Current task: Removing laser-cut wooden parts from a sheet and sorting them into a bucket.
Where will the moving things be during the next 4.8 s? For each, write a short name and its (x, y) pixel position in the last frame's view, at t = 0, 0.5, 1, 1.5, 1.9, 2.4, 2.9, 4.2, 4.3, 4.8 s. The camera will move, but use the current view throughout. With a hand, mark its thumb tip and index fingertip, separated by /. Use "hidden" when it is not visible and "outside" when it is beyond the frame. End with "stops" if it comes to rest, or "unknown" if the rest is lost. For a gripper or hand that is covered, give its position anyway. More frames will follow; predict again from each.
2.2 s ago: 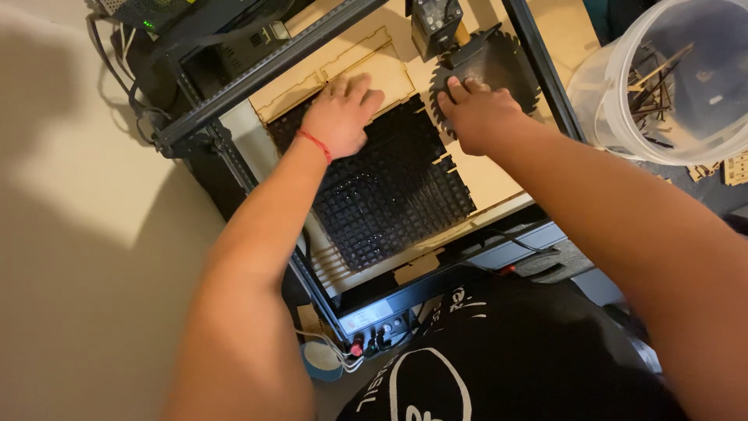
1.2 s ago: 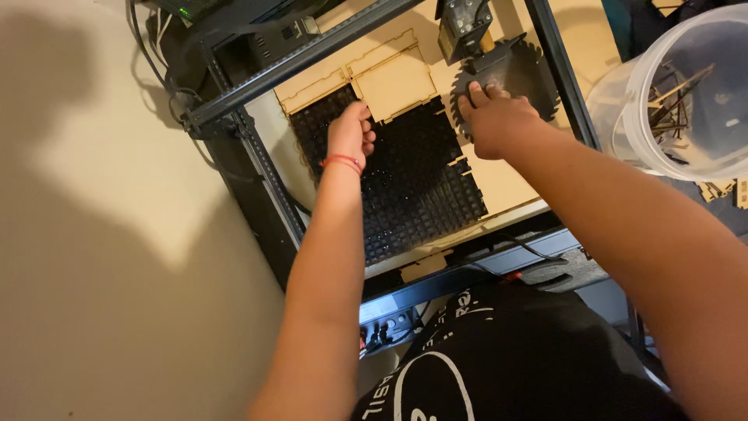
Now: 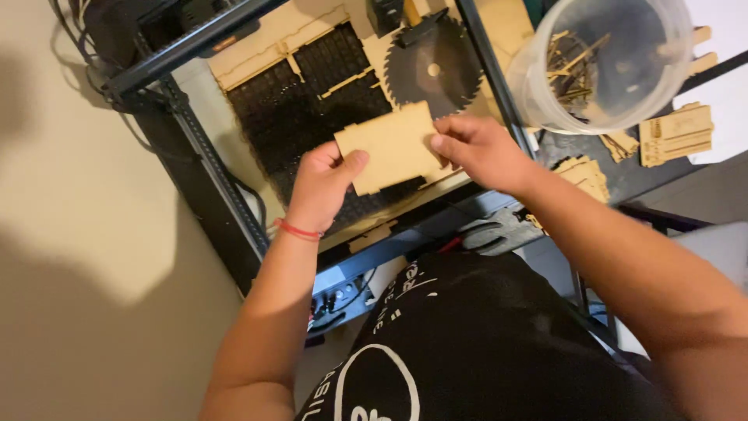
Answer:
rectangular tabbed wooden panel: (389, 147) (508, 195) (628, 185) (557, 191) (549, 213) stops
left hand: (366, 150)/(364, 152) (489, 216)/(484, 205) (575, 251)/(588, 247) (472, 293)/(473, 283) (353, 249)/(352, 237) (303, 87)/(299, 75) (311, 44)/(306, 32) (285, 54)/(283, 35) (256, 77)/(239, 58) (229, 82)/(212, 82)
right hand: (437, 139)/(426, 136) (593, 194)/(576, 173) (680, 194)/(675, 191) (601, 190)/(597, 185) (561, 188)/(553, 175) (424, 117)/(443, 117) (419, 124)/(436, 110) (423, 125)/(437, 110) stops

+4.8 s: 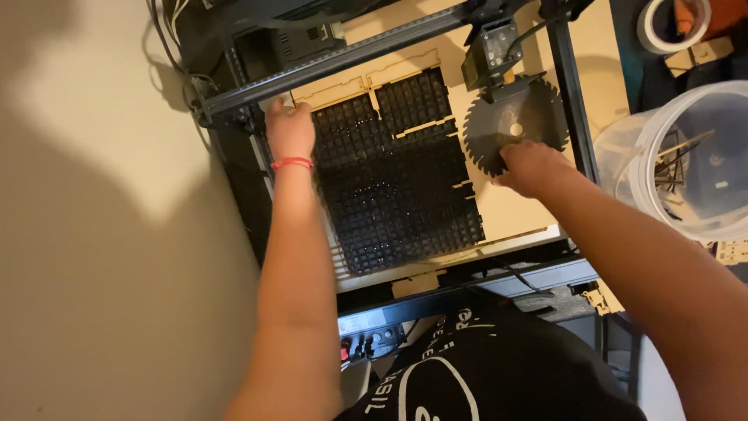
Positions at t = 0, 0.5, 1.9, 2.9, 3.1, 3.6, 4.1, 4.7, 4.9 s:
long thin wooden scrap strip: (423, 126) (423, 126) (423, 126) (423, 126) (437, 142) (444, 142) (410, 126) (378, 105) hidden
left hand: (305, 105)/(286, 100) (306, 84)/(292, 86) (303, 107)/(304, 119) (423, 150)/(419, 144) (421, 151)/(418, 133) (430, 148)/(425, 144) (395, 126)/(389, 139) (385, 137)/(375, 104) (365, 131)/(378, 119)
right hand: (496, 182)/(507, 164) (496, 181)/(509, 165) (495, 202)/(509, 183) (496, 205)/(508, 183) (495, 204)/(507, 183) (496, 205)/(507, 184) stops

